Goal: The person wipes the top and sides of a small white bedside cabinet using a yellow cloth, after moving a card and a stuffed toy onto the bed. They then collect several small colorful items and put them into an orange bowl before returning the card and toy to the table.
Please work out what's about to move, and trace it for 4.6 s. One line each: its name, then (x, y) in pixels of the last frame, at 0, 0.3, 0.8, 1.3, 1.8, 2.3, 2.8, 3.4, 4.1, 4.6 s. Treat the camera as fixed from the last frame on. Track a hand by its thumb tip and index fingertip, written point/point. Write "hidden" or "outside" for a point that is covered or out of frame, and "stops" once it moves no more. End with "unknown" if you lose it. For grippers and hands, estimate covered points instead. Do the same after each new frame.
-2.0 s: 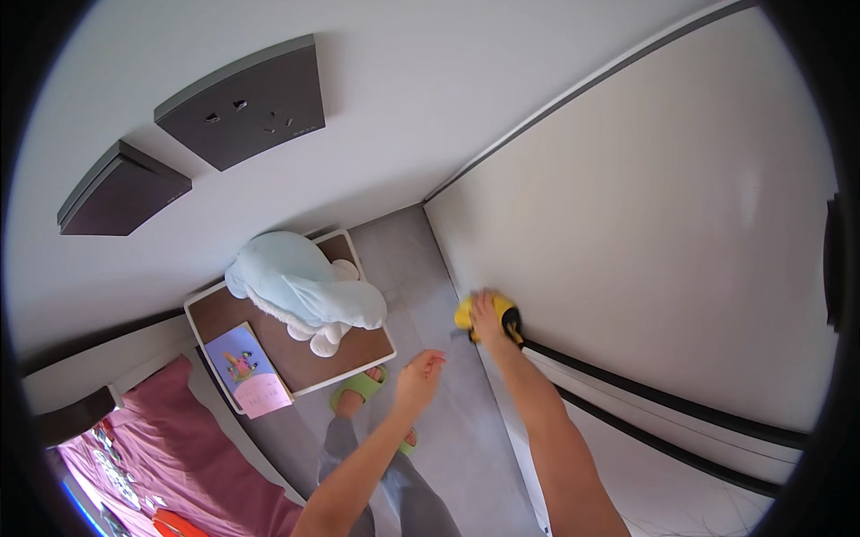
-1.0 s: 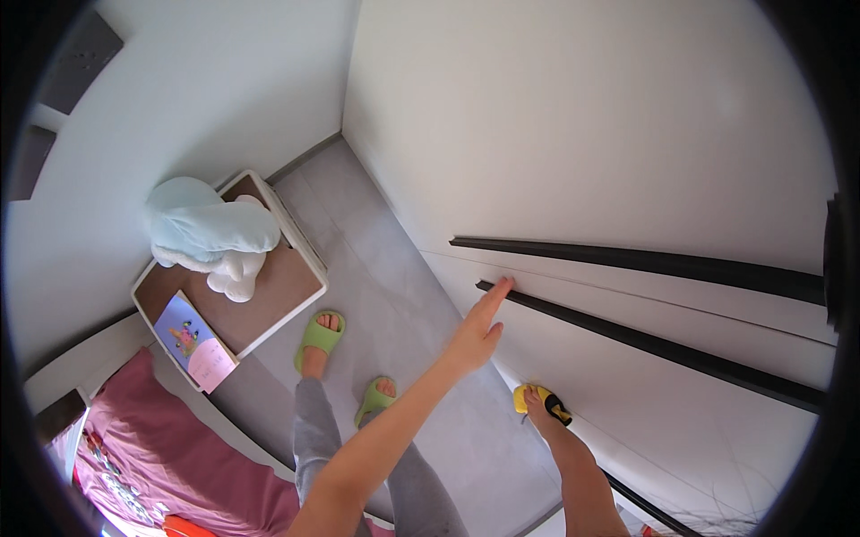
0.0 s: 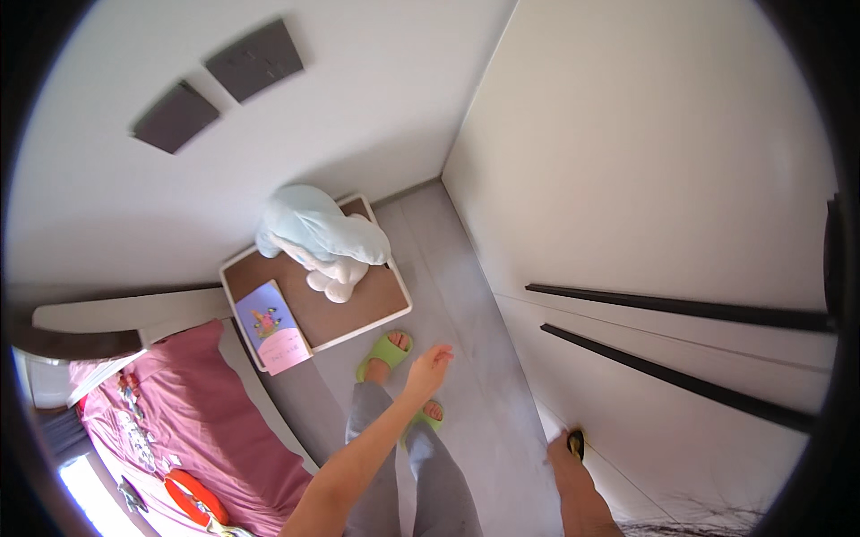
yellow cloth with black trim: (574, 444) (527, 434) (382, 284) (391, 282) (393, 277) (349, 303) (187, 428) (167, 381) (359, 305) (363, 263)
purple and pink card booklet: (273, 326) (273, 326) (273, 326) (267, 314) (260, 321) (217, 374) (187, 458) (184, 450) stops
light blue and white stuffed toy: (320, 239) (320, 239) (320, 239) (311, 224) (307, 228) (253, 271) (127, 431) (120, 390) stops
left hand: (445, 358)/(450, 347) (407, 373)/(412, 363) (321, 355)/(313, 353) (315, 351)/(319, 358) (308, 356)/(302, 354) (282, 399)/(278, 394) (245, 462)/(244, 460) (248, 462)/(252, 458) (298, 380)/(302, 378) (251, 337)/(239, 332)
right hand: (551, 448)/(555, 437) (534, 428)/(531, 420) (400, 268)/(405, 206) (396, 257)/(403, 222) (395, 249)/(398, 220) (352, 277)/(346, 247) (171, 400)/(162, 387) (163, 366)/(135, 334) (366, 296)/(370, 271) (351, 252)/(358, 219)

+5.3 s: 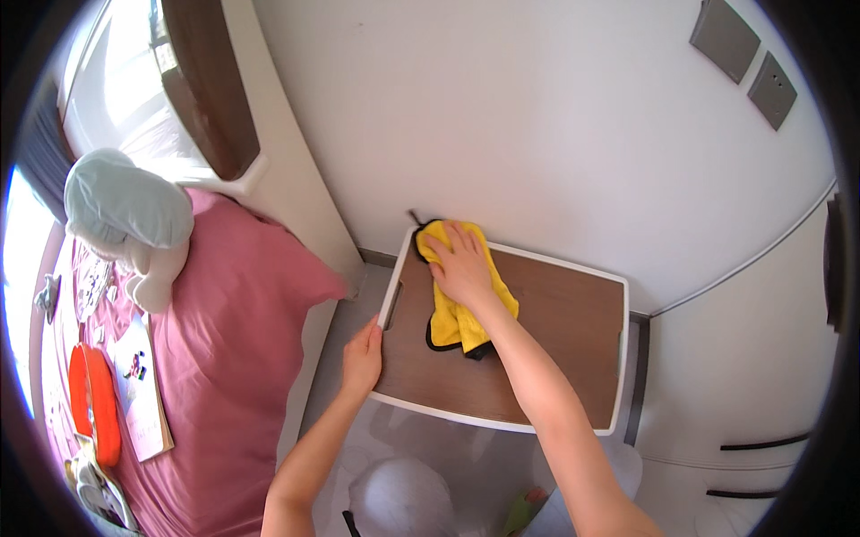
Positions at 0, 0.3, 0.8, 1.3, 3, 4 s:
yellow cloth with black trim: (462, 287) (428, 308) (534, 392) (543, 396) (598, 341) (564, 341)
left hand: (377, 328)/(377, 317) (336, 324)/(342, 304) (392, 325)/(392, 305) (450, 344)/(458, 332) (470, 364)/(479, 335) (599, 359)/(612, 323)
right hand: (433, 264)/(430, 236) (386, 300)/(366, 273) (512, 401)/(507, 372) (510, 399)/(515, 364) (622, 317)/(624, 300) (574, 324)/(580, 308)

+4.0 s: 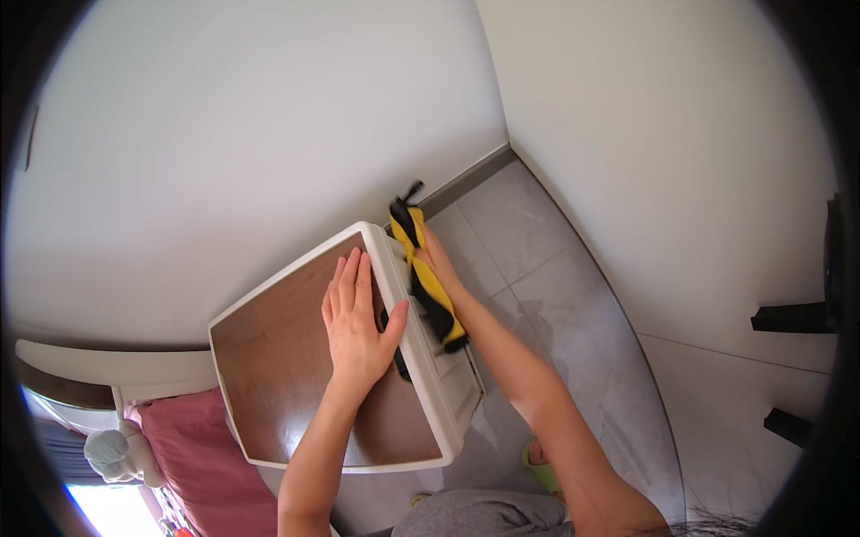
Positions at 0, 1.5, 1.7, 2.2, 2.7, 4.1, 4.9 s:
yellow cloth with black trim: (425, 273) (441, 323) (437, 340) (454, 350) (451, 363) (416, 366) (316, 430)
left hand: (400, 301)/(367, 253) (387, 300)/(354, 251) (381, 285)/(351, 241) (402, 362)/(386, 315) (418, 397)/(396, 347) (410, 433)/(401, 424) (287, 449)/(271, 433)
right hand: (415, 248)/(412, 224) (436, 319)/(436, 300) (444, 345)/(439, 328) (456, 362)/(446, 342) (461, 378)/(457, 356) (441, 374)/(409, 326) (325, 434)/(297, 431)

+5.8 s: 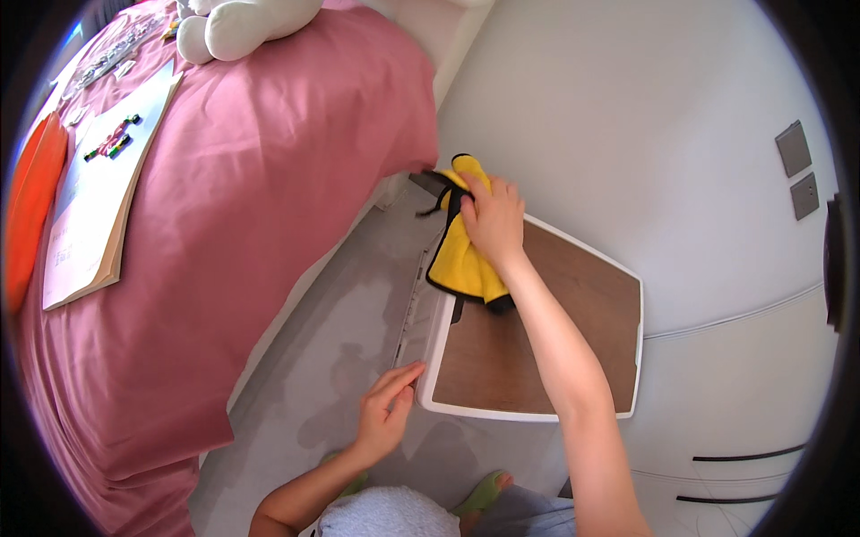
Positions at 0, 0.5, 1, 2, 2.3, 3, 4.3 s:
yellow cloth with black trim: (466, 242) (441, 347) (452, 296) (448, 262) (419, 305) (416, 351) (411, 426)
left hand: (408, 389)/(421, 366) (400, 383)/(414, 376) (368, 371)/(377, 350) (447, 246)/(448, 215) (422, 290)/(423, 270) (430, 334)/(430, 310) (387, 431)/(371, 409)
right hand: (475, 203)/(469, 176) (450, 378)/(430, 350) (451, 275)/(445, 249) (490, 304)/(501, 266) (488, 303)/(498, 263) (493, 304)/(502, 264) (432, 450)/(435, 414)

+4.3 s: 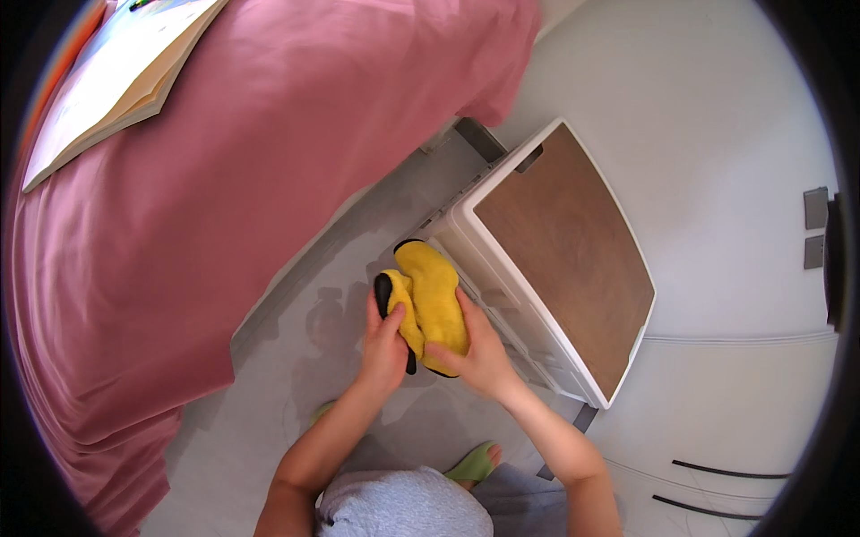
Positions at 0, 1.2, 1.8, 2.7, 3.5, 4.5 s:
yellow cloth with black trim: (423, 305) (479, 325) (456, 309) (512, 406) (553, 440) (526, 453)
left hand: (394, 302)/(380, 277) (491, 335)/(481, 298) (468, 308)/(443, 277) (519, 409)/(527, 370) (582, 435)/(594, 435) (530, 447)/(532, 431)
right hand: (438, 338)/(458, 296) (569, 312)/(576, 283) (539, 332)/(554, 296) (563, 408)/(565, 383) (542, 467)/(564, 431) (527, 463)/(536, 424)

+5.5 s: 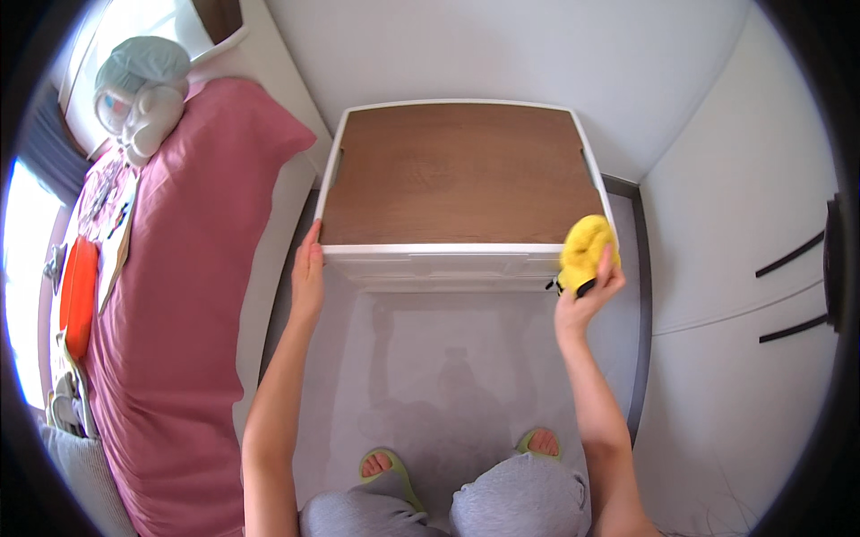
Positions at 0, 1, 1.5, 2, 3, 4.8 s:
yellow cloth with black trim: (586, 255) (552, 275) (504, 282) (483, 288) (558, 284) (576, 324)
left hand: (316, 242)/(317, 221) (328, 242)/(333, 223) (338, 275)/(351, 239) (335, 279)/(348, 238) (329, 280)/(342, 239) (347, 278)/(351, 239)
right hand: (573, 266)/(603, 245) (527, 285)/(503, 279) (497, 280)/(470, 278) (478, 306)/(456, 303) (559, 295)/(543, 287) (591, 316)/(589, 283)

